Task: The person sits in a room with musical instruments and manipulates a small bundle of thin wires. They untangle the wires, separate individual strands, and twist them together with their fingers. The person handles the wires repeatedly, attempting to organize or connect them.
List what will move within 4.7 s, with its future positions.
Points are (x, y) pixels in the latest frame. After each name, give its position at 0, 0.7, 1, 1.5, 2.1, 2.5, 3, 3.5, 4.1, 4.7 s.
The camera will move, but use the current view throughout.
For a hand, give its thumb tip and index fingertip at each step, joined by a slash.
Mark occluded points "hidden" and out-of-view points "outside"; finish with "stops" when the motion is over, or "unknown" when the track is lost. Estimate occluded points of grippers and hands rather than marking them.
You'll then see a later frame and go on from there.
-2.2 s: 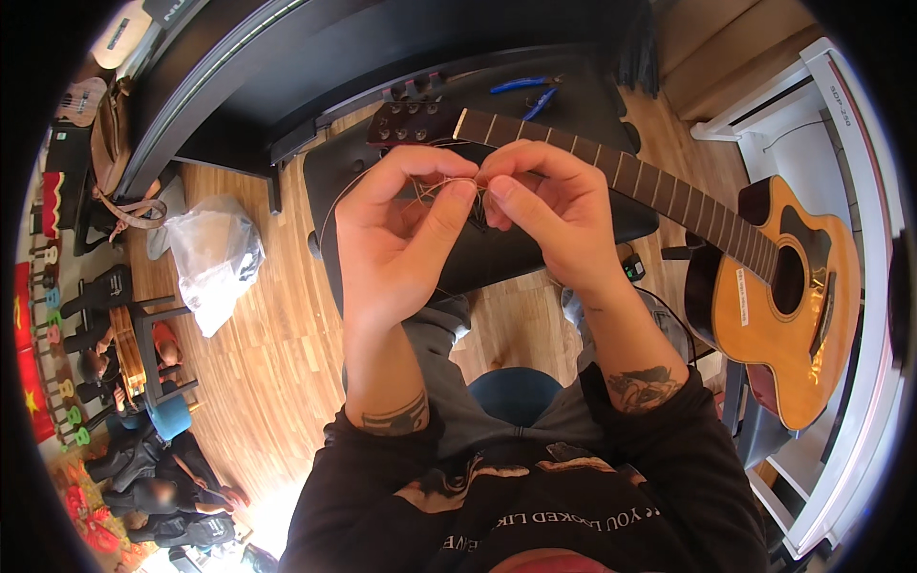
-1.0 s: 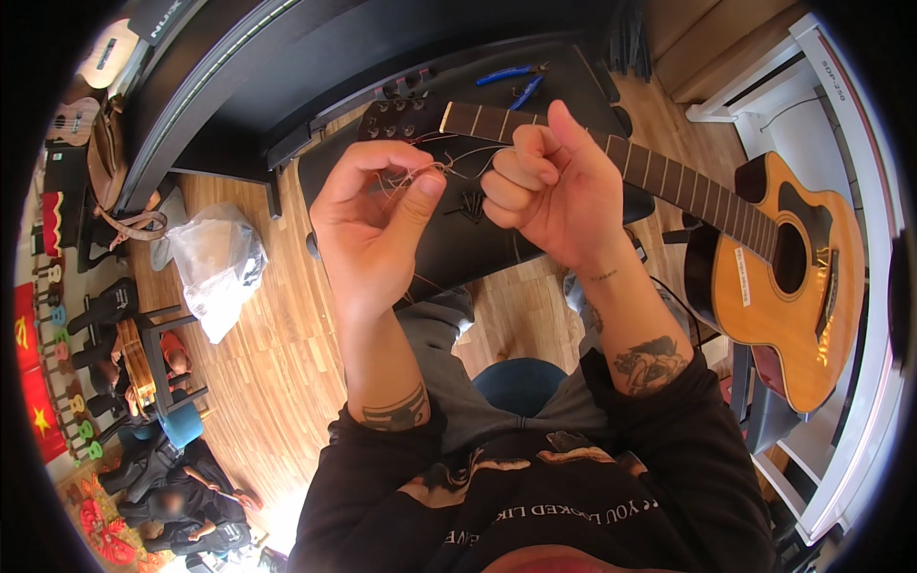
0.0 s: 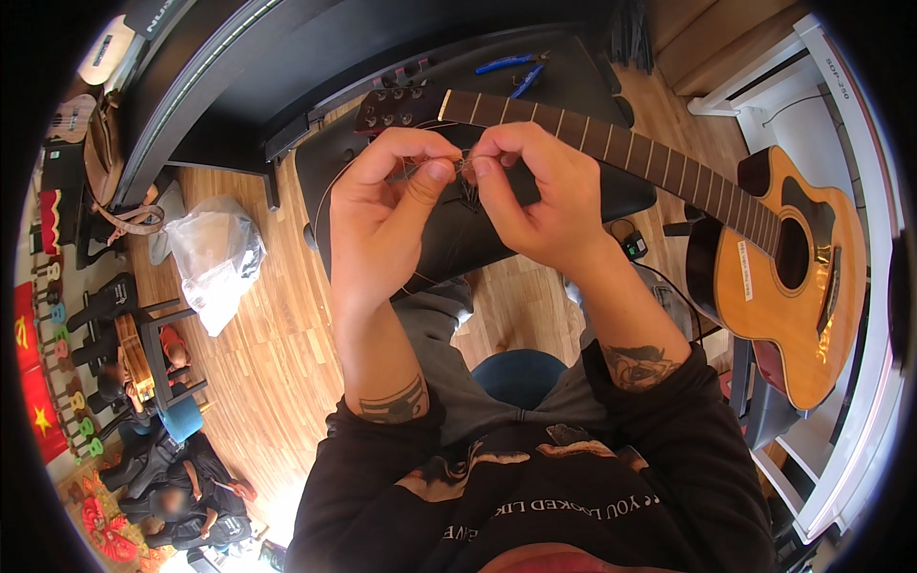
tangled bundle of guitar strings: (461, 166) (457, 162) (461, 167) (446, 163) (467, 158) (478, 139) (466, 148) (468, 167) (466, 102) (452, 135)
left hand: (446, 162)/(450, 148) (448, 166)/(448, 153) (449, 172)/(449, 165) (440, 168)/(438, 160) (461, 169)/(457, 146) (458, 166)/(445, 133) (435, 157)/(430, 137) (436, 163)/(437, 157) (367, 176)/(395, 120) (431, 145)/(433, 104)
right hand: (480, 169)/(485, 153) (478, 159)/(475, 146) (478, 161)/(478, 148) (481, 164)/(479, 152) (492, 160)/(494, 156) (505, 138)/(504, 129) (495, 155)/(485, 132) (488, 181)/(490, 173) (557, 99)/(539, 111) (451, 201)/(477, 155)

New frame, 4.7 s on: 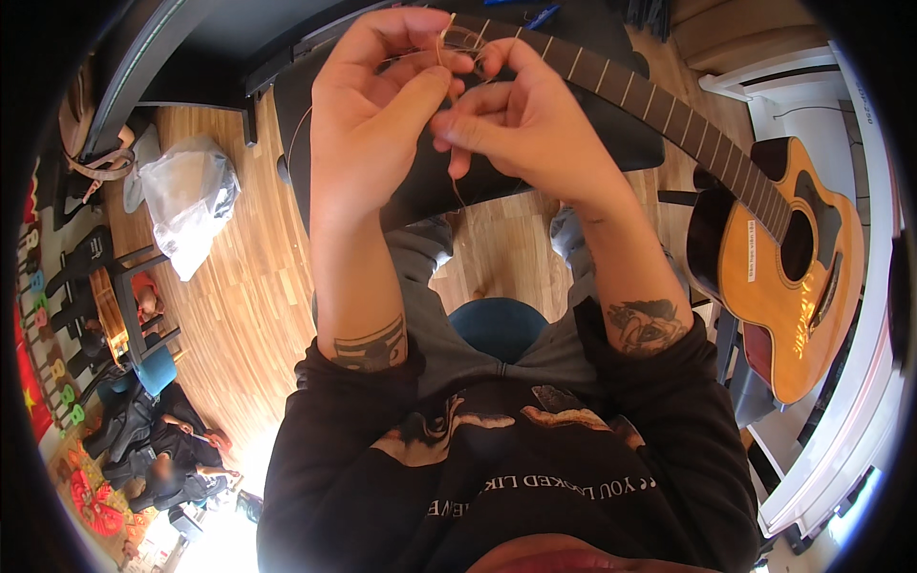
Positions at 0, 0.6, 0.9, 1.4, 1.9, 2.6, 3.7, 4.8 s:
tangled bundle of guitar strings: (458, 50) (488, 28) (426, 77) (288, 204) (336, 365) (347, 407) (362, 419) (364, 408)
left hand: (433, 58)/(440, 15) (372, 59)/(420, 74) (195, 189)/(217, 196) (247, 402)/(237, 377) (289, 435)/(271, 417) (349, 413)/(342, 402) (362, 437)/(366, 436) (398, 431)/(396, 438)
right hand: (449, 124)/(483, 78) (551, 22)/(570, 49) (569, 49)/(617, 87) (388, 278)/(407, 284) (389, 306)/(395, 317) (367, 407)/(341, 391) (371, 411)/(366, 402) (366, 398)/(359, 389)

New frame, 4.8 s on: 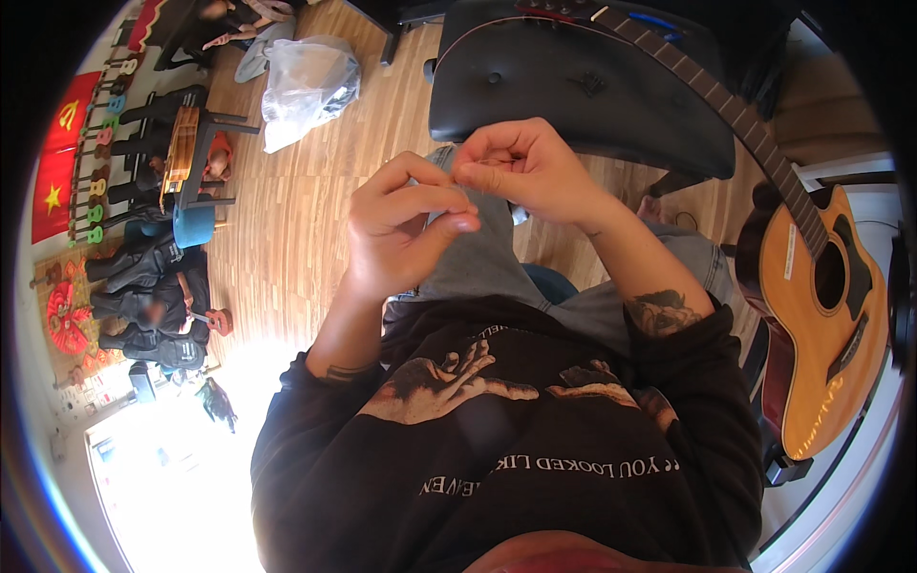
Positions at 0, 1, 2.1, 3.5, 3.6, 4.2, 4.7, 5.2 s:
tangled bundle of guitar strings: (456, 180) (461, 200) (436, 199) (451, 177) (448, 174) (418, 185) (300, 115) (193, 240)
left hand: (472, 214)/(471, 212) (457, 193)/(447, 213) (400, 219)/(394, 236) (441, 187)/(451, 188) (435, 187)/(442, 189) (415, 188)/(422, 183) (301, 162)/(307, 125) (190, 270)/(208, 268)
right hand: (460, 177)/(454, 174) (476, 215)/(470, 196) (493, 190)/(512, 187) (462, 190)/(484, 190) (465, 177)/(482, 177) (449, 189)/(459, 180) (324, 63)/(333, 111) (276, 254)/(273, 219)

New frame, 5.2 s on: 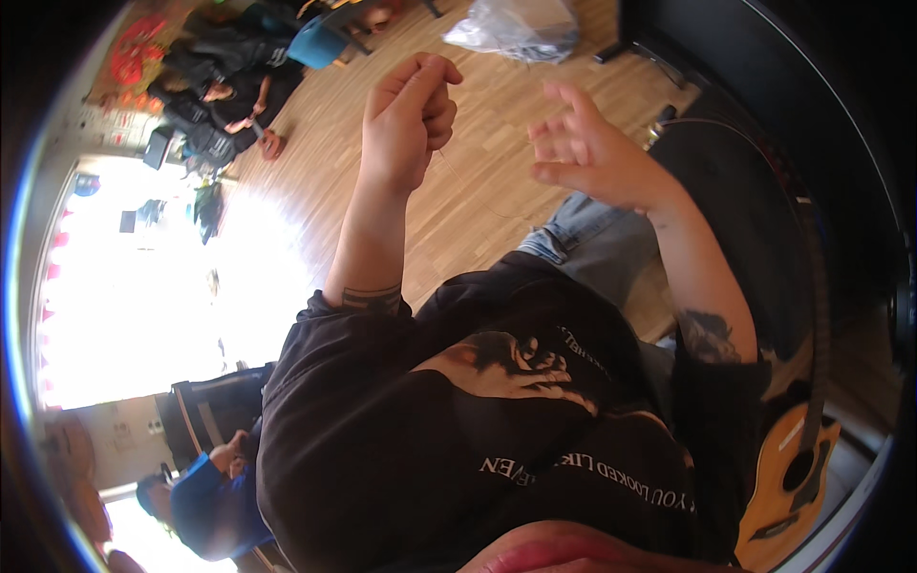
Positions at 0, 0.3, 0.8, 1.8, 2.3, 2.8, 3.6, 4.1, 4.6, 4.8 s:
tangled bundle of guitar strings: (466, 40) (292, 42) (228, 70) (253, 73) (462, 53) (633, 98) (650, 168) (750, 180) (809, 248) (832, 204)
left hand: (432, 57)/(453, 75) (279, 93)/(294, 100) (238, 125)/(249, 129) (270, 108)/(285, 112) (352, 66)/(381, 67) (469, 95)/(482, 98) (462, 106)/(472, 61) unknown
right hand: (538, 134)/(541, 103) (456, 26)/(469, 62) outside/(379, 41) (402, 0)/(414, 45) (583, 25)/(574, 74) (672, 121)/(654, 145) (789, 193)/(762, 158) (872, 302)/(859, 287) unknown

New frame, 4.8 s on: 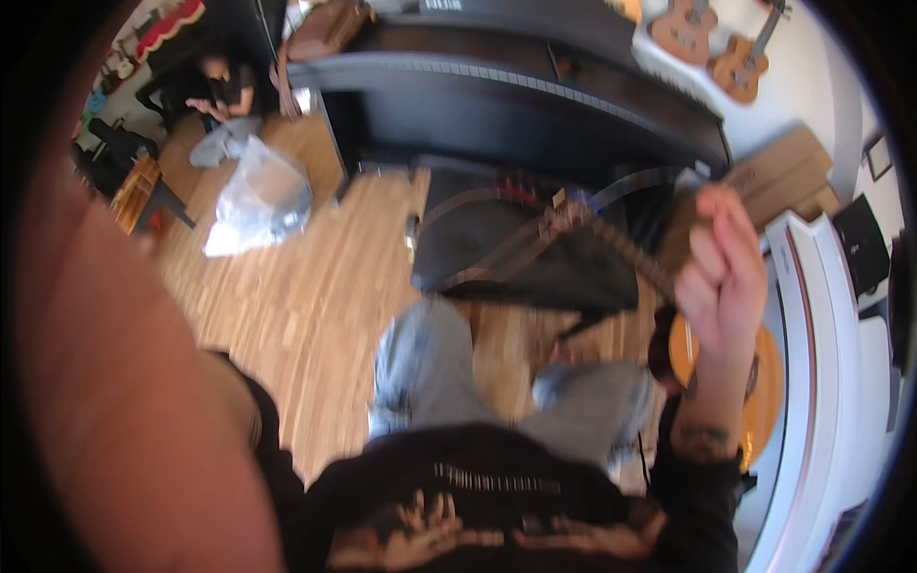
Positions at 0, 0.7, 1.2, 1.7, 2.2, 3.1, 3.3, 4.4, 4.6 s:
tangled bundle of guitar strings: (569, 213) (609, 251) (554, 263) (575, 304) (540, 297) (538, 298) (536, 301) (532, 313) (528, 314)
right hand: (727, 219)/(704, 207) (729, 212)/(717, 212) (650, 279)/(630, 258) (627, 249)/(680, 284) (571, 251)/(633, 279) (598, 286)/(564, 255) (587, 297)/(563, 257) (548, 320)/(556, 318) (545, 321)/(551, 316)

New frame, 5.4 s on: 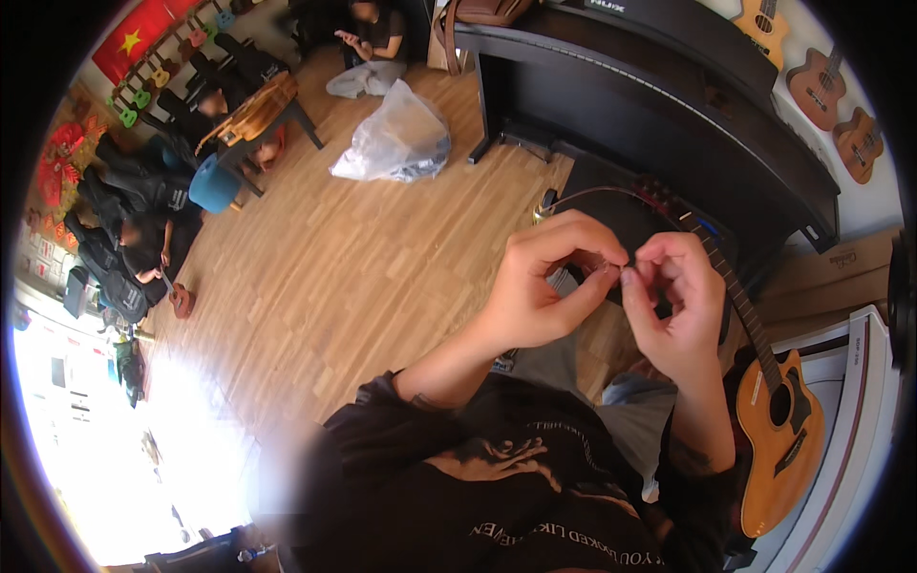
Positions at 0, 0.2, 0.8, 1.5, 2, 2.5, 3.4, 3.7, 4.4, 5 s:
tangled bundle of guitar strings: (626, 266) (602, 265) (581, 276) (562, 269) (582, 278) (594, 280) (652, 267) (657, 269) (678, 266) (670, 267)
left hand: (607, 274)/(617, 258) (592, 268)/(601, 254) (567, 284)/(567, 271) (562, 285)/(553, 260) (575, 281)/(569, 267) (586, 290)/(587, 275) (631, 278)/(641, 252) (641, 279)/(649, 258) (657, 285)/(669, 270) (645, 290)/(657, 277)
right hand: (630, 281)/(640, 267) (632, 290)/(622, 257) (602, 269)/(597, 269) (575, 256)/(574, 262) (594, 251)/(587, 266) (604, 284)/(607, 273) (657, 280)/(670, 270) (667, 280)/(681, 278) (681, 289)/(691, 274) (670, 301)/(688, 292)

